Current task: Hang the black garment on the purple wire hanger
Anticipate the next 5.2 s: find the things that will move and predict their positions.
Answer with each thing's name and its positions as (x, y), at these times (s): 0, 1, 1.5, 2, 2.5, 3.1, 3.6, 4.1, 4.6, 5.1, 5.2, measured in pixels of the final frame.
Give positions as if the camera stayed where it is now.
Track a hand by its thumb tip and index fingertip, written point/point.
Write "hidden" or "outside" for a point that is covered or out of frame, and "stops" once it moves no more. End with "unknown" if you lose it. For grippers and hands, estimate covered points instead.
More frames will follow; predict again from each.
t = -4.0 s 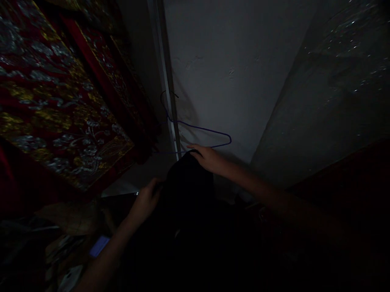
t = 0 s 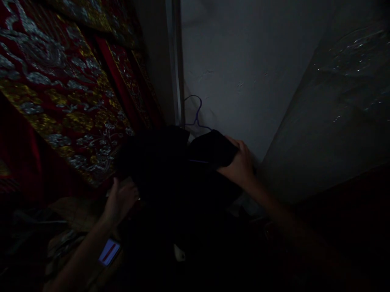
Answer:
black garment: (180, 178) (177, 190) (177, 192) (177, 197) (172, 194) (189, 195) (186, 199) (176, 187) (184, 223) (192, 240) (197, 230)
purple wire hanger: (196, 127) (186, 133) stops
right hand: (214, 164)/(223, 137) (189, 203)/(189, 210) (193, 205)/(193, 203) (191, 209)/(190, 210) (196, 212)/(198, 220) (194, 176)/(193, 185) (190, 145)/(189, 156) (189, 177)/(191, 188) (195, 200)/(197, 209) (191, 200)/(184, 205) (197, 182)/(189, 184)

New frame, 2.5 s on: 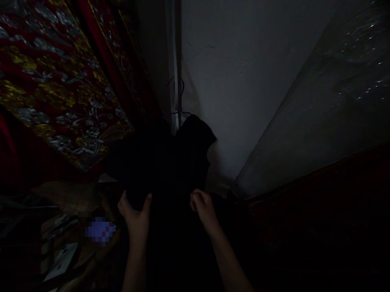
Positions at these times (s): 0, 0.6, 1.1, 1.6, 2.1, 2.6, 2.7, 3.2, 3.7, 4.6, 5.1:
black garment: (168, 178) (184, 178) (183, 182) (172, 171) (179, 204) (187, 219) (192, 210) (176, 192) (185, 183) (192, 173) (189, 169)
purple wire hanger: (180, 114) (180, 114) (180, 114) (180, 114) (180, 114) (180, 114) (180, 114) (180, 114) (198, 123) (183, 116) (182, 115)
right hand: (191, 194)/(192, 201) (190, 161)/(189, 169) (187, 128)/(186, 139) (185, 162)/(186, 172) (191, 184)/(192, 191) (186, 183)/(180, 188) (193, 166)/(184, 168) (189, 141)/(186, 145) (209, 142)/(216, 152) unknown

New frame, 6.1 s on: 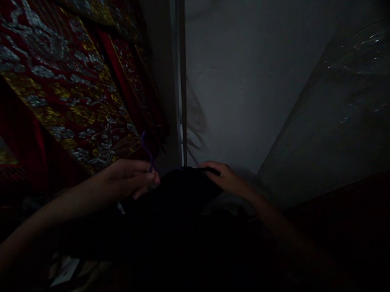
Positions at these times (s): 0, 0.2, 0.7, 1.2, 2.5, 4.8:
black garment: (168, 211) (174, 196) (185, 180) (183, 178) (186, 181) (185, 194)
purple wire hanger: (152, 165) (157, 142) (183, 132) stops
left hand: (157, 174)/(156, 181) (144, 145)/(140, 138) (178, 200)/(180, 191) (189, 208)/(194, 208) (187, 205)/(191, 206) (160, 144)/(159, 140)
right hand: (202, 173)/(200, 168) (206, 149)/(205, 154) (231, 140)/(228, 142) (191, 213)/(192, 206) (194, 217)/(201, 228) (223, 179)/(226, 183)

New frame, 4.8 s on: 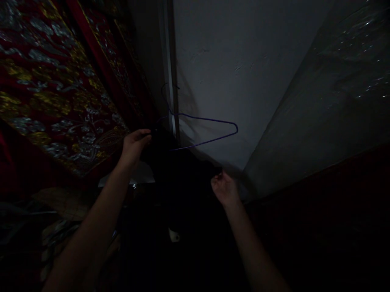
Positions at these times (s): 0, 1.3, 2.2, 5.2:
black garment: (180, 187) (197, 194) (168, 186) (172, 163)
purple wire hanger: (183, 130) (183, 130) (176, 130) (193, 104)
left hand: (151, 137)/(150, 133) (168, 205)/(165, 208) (133, 140)/(137, 135) (132, 164)/(143, 169)
right hand: (216, 169)/(220, 173) (206, 136)/(200, 132) (192, 147)/(199, 156) (207, 145)/(216, 114)

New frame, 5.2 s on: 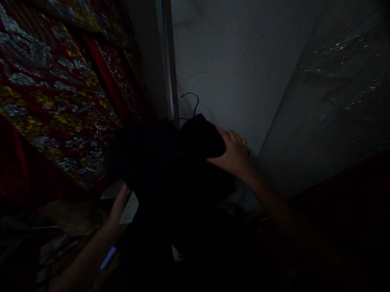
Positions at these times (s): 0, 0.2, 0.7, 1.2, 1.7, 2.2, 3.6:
black garment: (174, 174) (169, 171) (166, 193) (164, 191) (179, 184) (175, 185) (175, 186)
purple wire hanger: (193, 118) (188, 121) (176, 129) stops
left hand: (135, 176)/(145, 180) (155, 202)/(148, 203) (162, 239)/(154, 235) (142, 227)/(141, 233) (185, 237)/(181, 225) (184, 225)/(187, 226) (138, 200)/(139, 206)
right hand: (207, 156)/(214, 127) (197, 156)/(200, 122) (187, 207)/(184, 205) (187, 215)/(187, 219) (187, 222)/(191, 238) (181, 193)/(181, 205) (189, 202)/(187, 219)

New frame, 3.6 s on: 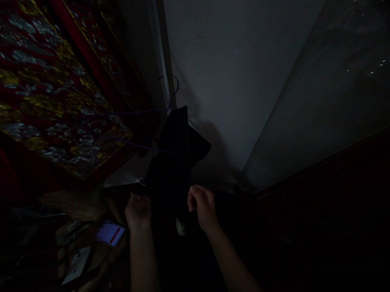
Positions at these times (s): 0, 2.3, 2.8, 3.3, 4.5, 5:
black garment: (175, 170) (194, 162) (163, 196) (180, 187) (188, 167) (199, 156)
purple wire hanger: (155, 126) (155, 126) (155, 126) (189, 125) (175, 113) (181, 91)
left hand: (139, 186)/(141, 192) (145, 216)/(150, 199) (125, 175)/(123, 182) (139, 142)/(140, 142) (135, 139)/(138, 141) (148, 119)/(151, 111)
right hand: (190, 185)/(189, 201) (218, 70)/(194, 97) (184, 135)/(181, 147) (200, 136)/(207, 152) (231, 116)/(217, 127) (244, 127)/(227, 114)

